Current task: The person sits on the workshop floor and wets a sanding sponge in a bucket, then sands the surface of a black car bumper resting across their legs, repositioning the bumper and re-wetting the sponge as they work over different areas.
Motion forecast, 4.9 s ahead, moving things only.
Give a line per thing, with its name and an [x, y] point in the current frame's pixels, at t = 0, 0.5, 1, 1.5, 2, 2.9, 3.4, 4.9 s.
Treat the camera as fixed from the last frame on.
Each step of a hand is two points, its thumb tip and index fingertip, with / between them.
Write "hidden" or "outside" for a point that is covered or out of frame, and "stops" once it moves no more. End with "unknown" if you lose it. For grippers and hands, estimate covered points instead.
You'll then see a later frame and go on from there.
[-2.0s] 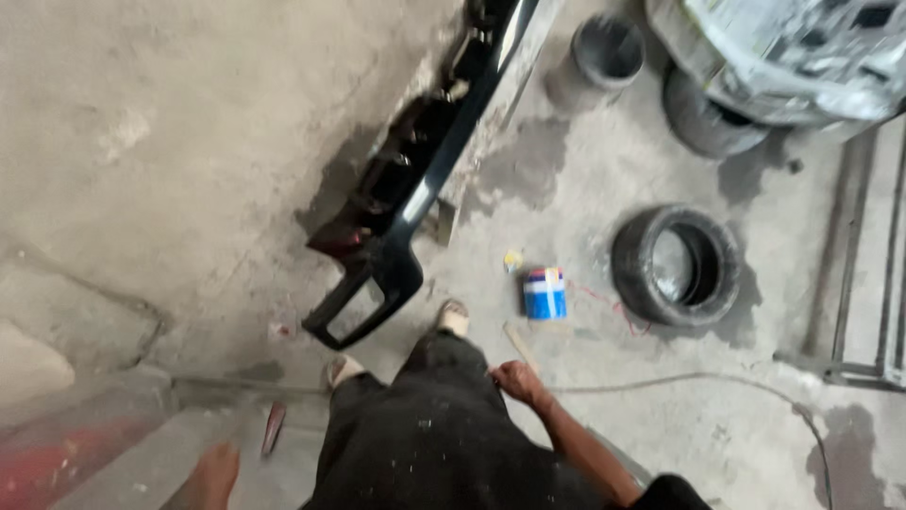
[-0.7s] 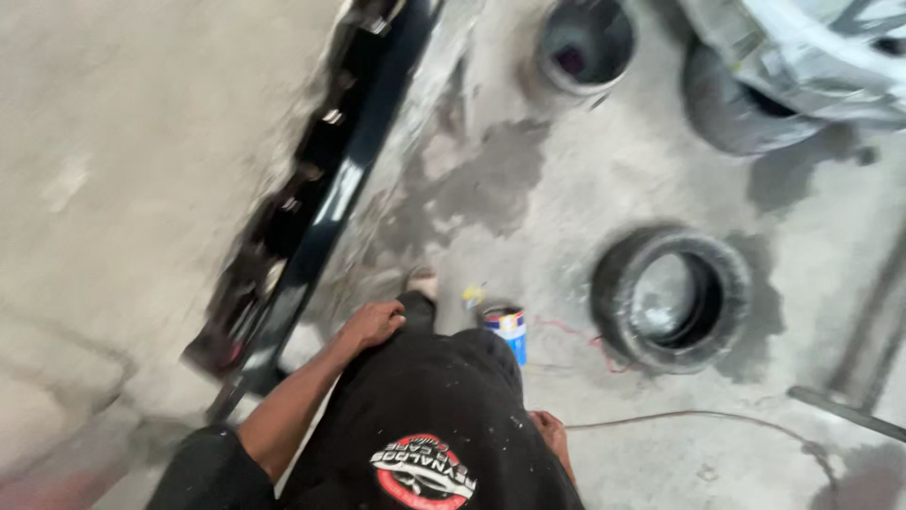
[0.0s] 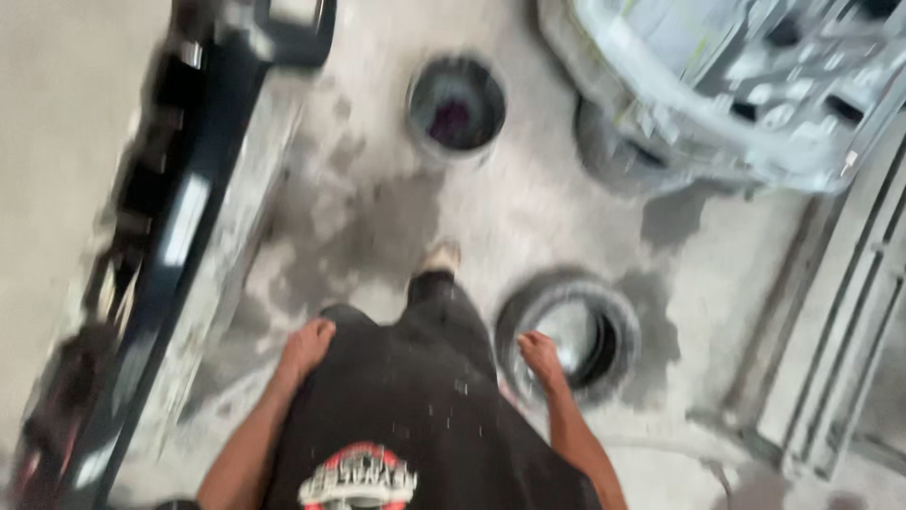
round plastic bucket: [456, 108] [456, 108] [456, 108] [456, 108] [447, 122] [442, 2] outside outside
left hand: [340, 316]/[335, 313] [388, 248]/[386, 251] [407, 204]/[386, 227] [466, 231]/[430, 246] [502, 251]/[495, 248] [515, 95]/[511, 105] outside outside
right hand: [512, 327]/[515, 330] [541, 226]/[543, 225] [537, 148]/[539, 153] [501, 104]/[520, 82] [473, 118]/[479, 109] outside/[477, 7] outside outside

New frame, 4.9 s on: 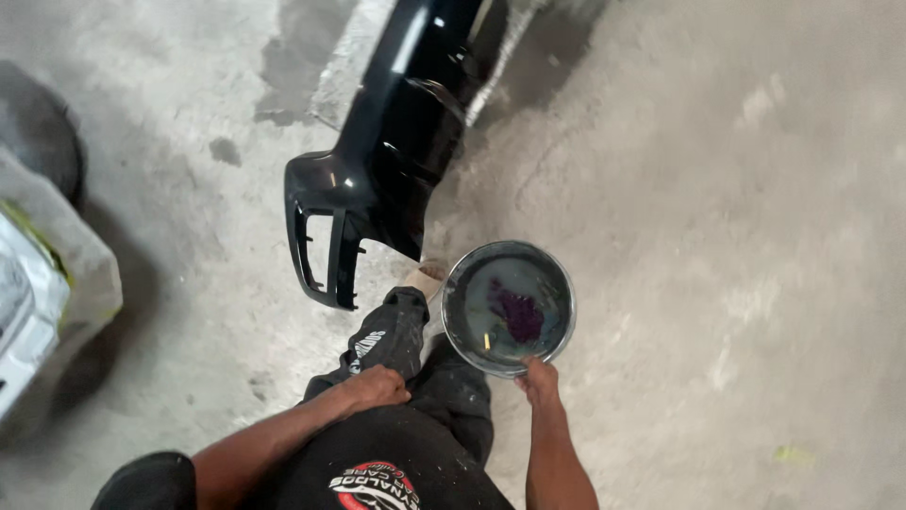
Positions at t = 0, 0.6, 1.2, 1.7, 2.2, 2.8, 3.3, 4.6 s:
round plastic bucket: [510, 307] [505, 252] [503, 238] [521, 236] [544, 233] [552, 229] stops
left hand: [409, 395]/[403, 394] [487, 419]/[479, 424] [488, 420]/[472, 407] [472, 394]/[449, 362] [464, 366]/[442, 337] [453, 351]/[432, 330] stops
right hand: [520, 345]/[518, 347] [533, 270]/[535, 277] [527, 252]/[532, 258] [561, 232]/[568, 223] [585, 236]/[590, 221] [512, 233]/[516, 226] [488, 236]/[491, 232] [532, 256]/[532, 257]

